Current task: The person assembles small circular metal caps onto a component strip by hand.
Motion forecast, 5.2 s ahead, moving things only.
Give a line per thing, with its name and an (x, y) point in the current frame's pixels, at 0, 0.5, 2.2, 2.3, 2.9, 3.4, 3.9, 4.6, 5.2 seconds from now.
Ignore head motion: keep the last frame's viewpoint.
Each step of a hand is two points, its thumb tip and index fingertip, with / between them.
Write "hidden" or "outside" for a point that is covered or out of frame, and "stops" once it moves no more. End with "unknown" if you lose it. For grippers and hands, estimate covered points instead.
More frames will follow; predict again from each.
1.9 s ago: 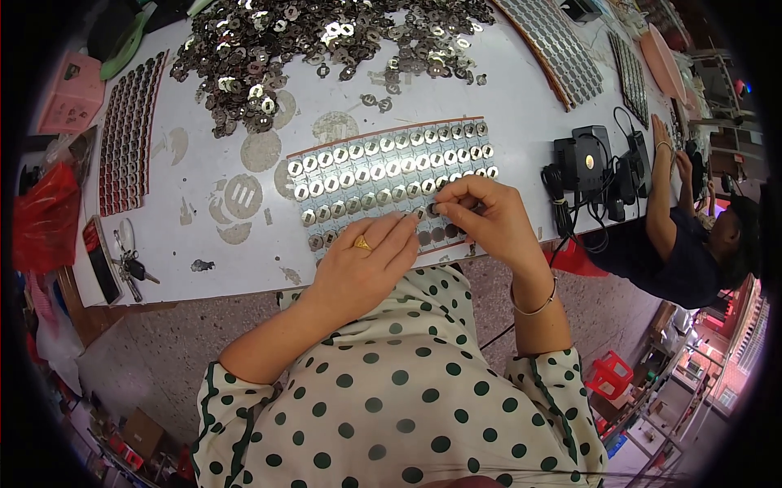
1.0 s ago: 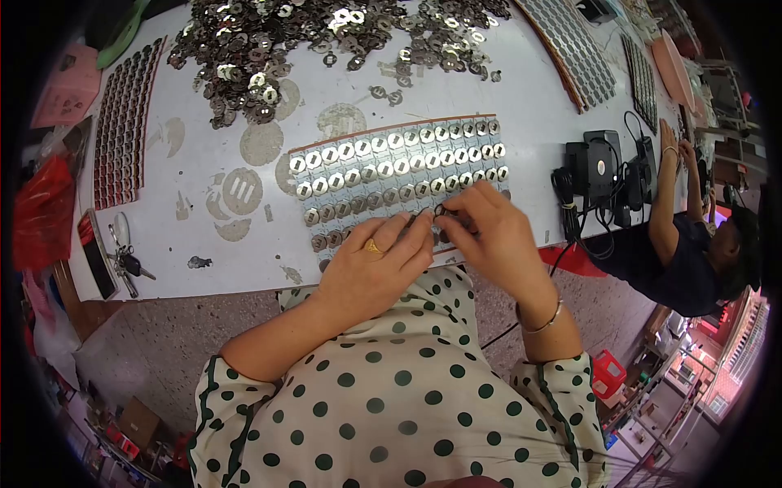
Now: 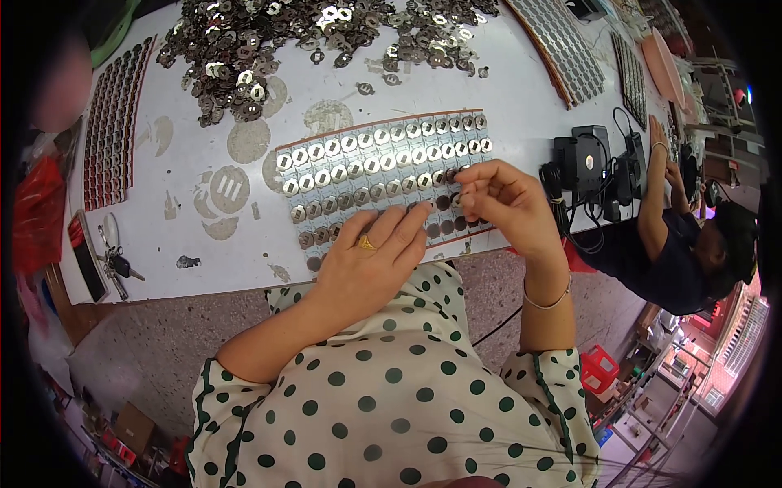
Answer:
small round metal cap: (464, 190) (440, 204) (404, 188) (408, 188) (459, 190) (452, 199) (453, 201) (455, 201) hidden
small round metal cap: (483, 72) (483, 72) (483, 72) (483, 72) (483, 72) (483, 72) (483, 72) (490, 83) (455, 192)
left hand: (407, 254)/(416, 235) (406, 255)/(416, 235) (390, 207)/(388, 187) (394, 205)/(392, 191) (427, 250)/(437, 222) unknown
right hand: (466, 199)/(459, 185) (448, 205)/(446, 196) (420, 189)/(409, 148) (419, 205)/(405, 174) (464, 188)/(463, 180) (455, 207)/(458, 196) (456, 215)/(462, 204) (498, 88)/(495, 72) (471, 200)/(463, 181)

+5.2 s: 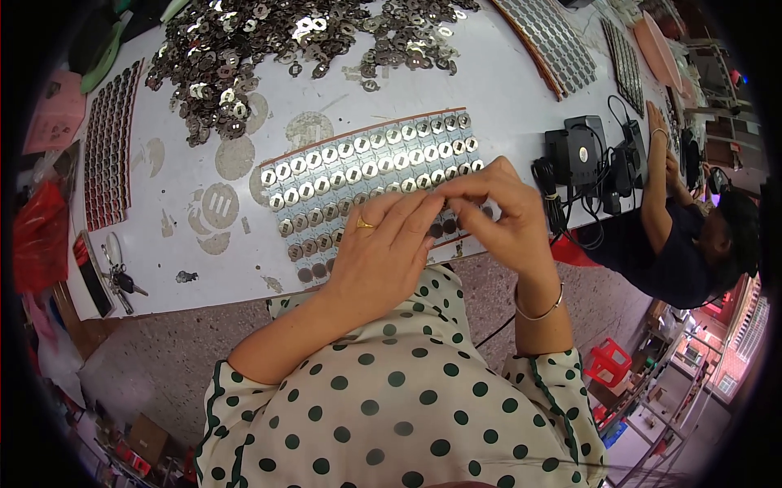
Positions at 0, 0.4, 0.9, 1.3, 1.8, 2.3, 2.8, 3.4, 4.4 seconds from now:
small round metal cap: hidden hidden hidden hidden (403, 97) (388, 144) (482, 176) (463, 196) hidden
left hand: (425, 244)/(436, 198) (423, 254)/(437, 228) (420, 253)/(433, 228) (419, 254)/(435, 229) (426, 253)/(439, 226) (388, 157)/(389, 148) (427, 233)/(429, 222) (424, 251)/(434, 241) (438, 240)/(439, 225)
right hand: (460, 202)/(449, 183) (463, 208)/(463, 197) (459, 210)/(464, 196) (422, 121)/(414, 102) (414, 104)/(402, 79) (401, 152)/(386, 120) (492, 172)/(483, 156) (470, 201)/(468, 190) (463, 221)/(457, 182)

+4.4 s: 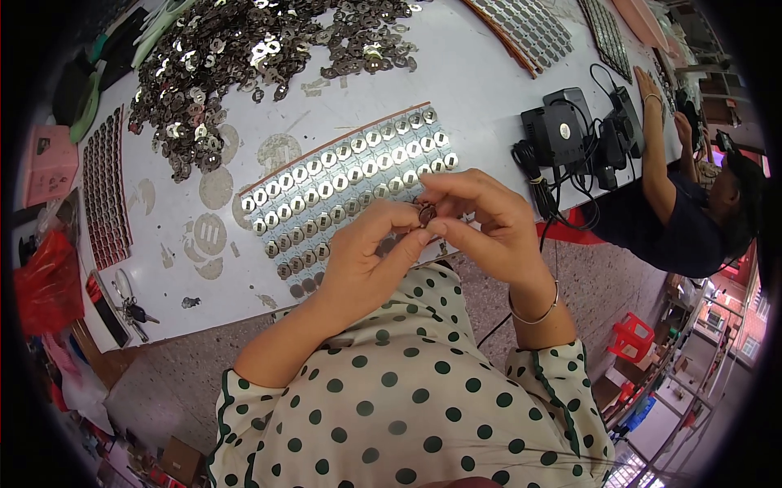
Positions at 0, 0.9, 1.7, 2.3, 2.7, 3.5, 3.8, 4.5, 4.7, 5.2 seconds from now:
component strip with rows of metal caps: (353, 198) (353, 198) (353, 198) (353, 198) (353, 198) (359, 203) (372, 189) (380, 180) stops
small round metal cap: (426, 213) (429, 214) (460, 187) (461, 184) (459, 184) (427, 190) stops
small round metal cap: hidden hidden hidden hidden hidden (353, 240) (329, 261) (322, 281) stops
left hand: (420, 241)/(419, 226) (391, 189)/(423, 199) (423, 254)/(432, 236) (426, 253)/(432, 235) (427, 248)/(432, 230) (337, 288)/(306, 231) (346, 288)/(304, 223) (343, 289)/(313, 223) stops
right hand: (439, 220)/(427, 182) (439, 223)/(441, 207) (469, 191)/(461, 180) (463, 193)/(458, 170) (465, 193)/(463, 168) (371, 236)/(360, 217) (350, 255)/(341, 222) (344, 274)/(338, 267) (347, 279)/(340, 272) (342, 279)/(332, 267)

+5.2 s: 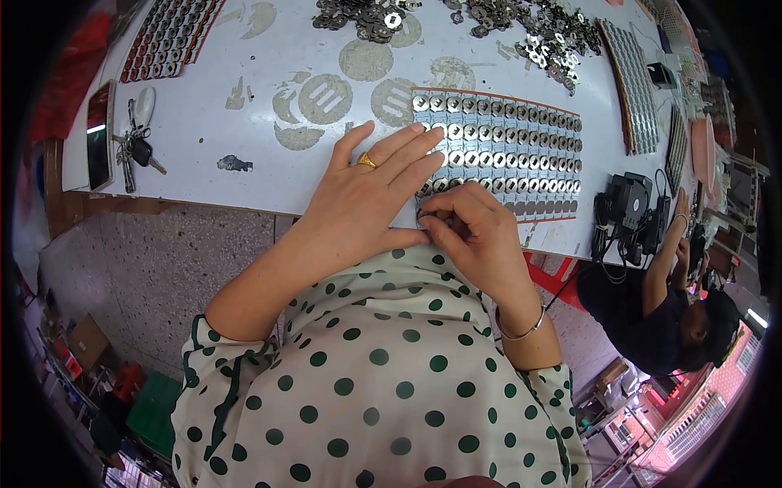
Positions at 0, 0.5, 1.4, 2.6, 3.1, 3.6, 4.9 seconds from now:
small round metal cap: (423, 216) (424, 215) hidden (438, 204) stops
small round metal cap: hidden hidden (508, 51) (474, 124) (482, 181) (449, 208) hidden
left hand: (417, 238)/(440, 160) (418, 238)/(441, 160) (424, 227)/(434, 207) (448, 140)/(452, 129) (421, 225)/(433, 202) (418, 228)/(422, 215) (416, 229)/(441, 211)
right hand: (432, 224)/(432, 208) (429, 231)/(436, 210) (519, 64)/(508, 39) (470, 135)/(470, 95) (483, 182)/(475, 169) (452, 220)/(453, 204) (499, 68)/(481, 39)

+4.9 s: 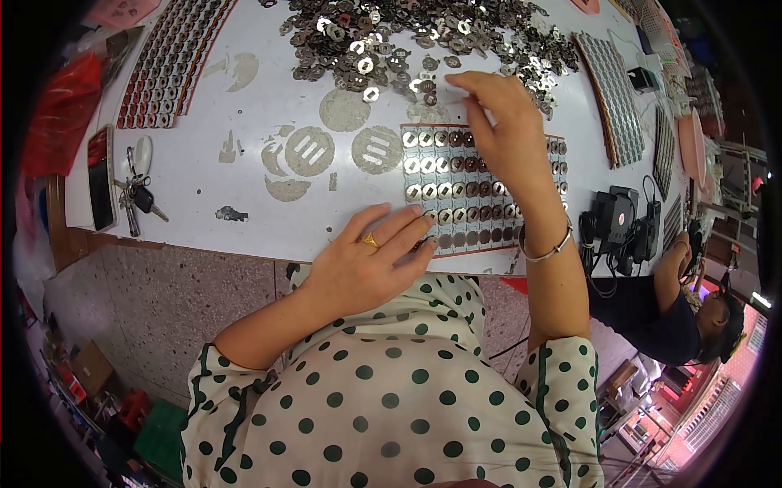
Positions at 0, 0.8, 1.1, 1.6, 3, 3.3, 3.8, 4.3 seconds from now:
small round metal cap: hidden (434, 191) (444, 215) (447, 225) hidden hidden hidden hidden
small round metal cap: hidden hidden hidden hidden (498, 81) (481, 86) (458, 180) (455, 215)
left hand: (404, 264)/(426, 247) (426, 221)/(428, 199) (429, 228)/(432, 216) (431, 232)/(440, 215) (420, 260)/(423, 258) (431, 266)/(431, 245) (447, 195)/(449, 169) (439, 227)/(439, 197)
right hand: (472, 104)/(452, 78) (447, 192)/(445, 158) (446, 230)/(440, 200) (452, 230)/(450, 205) (515, 96)/(501, 75) (488, 99)/(478, 73) (457, 199)/(470, 164) (459, 227)/(466, 213)

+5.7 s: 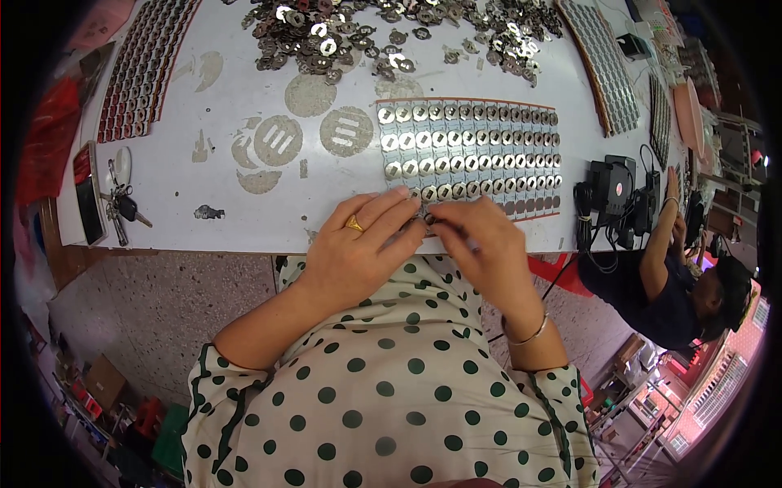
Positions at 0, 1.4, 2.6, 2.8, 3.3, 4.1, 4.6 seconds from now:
small round metal cap: hidden hidden (380, 77) (399, 76) (403, 80) (439, 198) (475, 208)
left hand: (401, 242)/(413, 228) (413, 241)/(425, 222) (417, 243)/(442, 220) (416, 243)/(439, 220) (417, 240)/(438, 219) (420, 209)/(423, 192) (426, 236)/(441, 222)
right hand: (443, 227)/(439, 211) (452, 216)/(455, 205) (391, 85)/(381, 67) (404, 88)/(391, 62) (411, 80)/(397, 59) (435, 209)/(434, 174) (480, 210)/(479, 200)

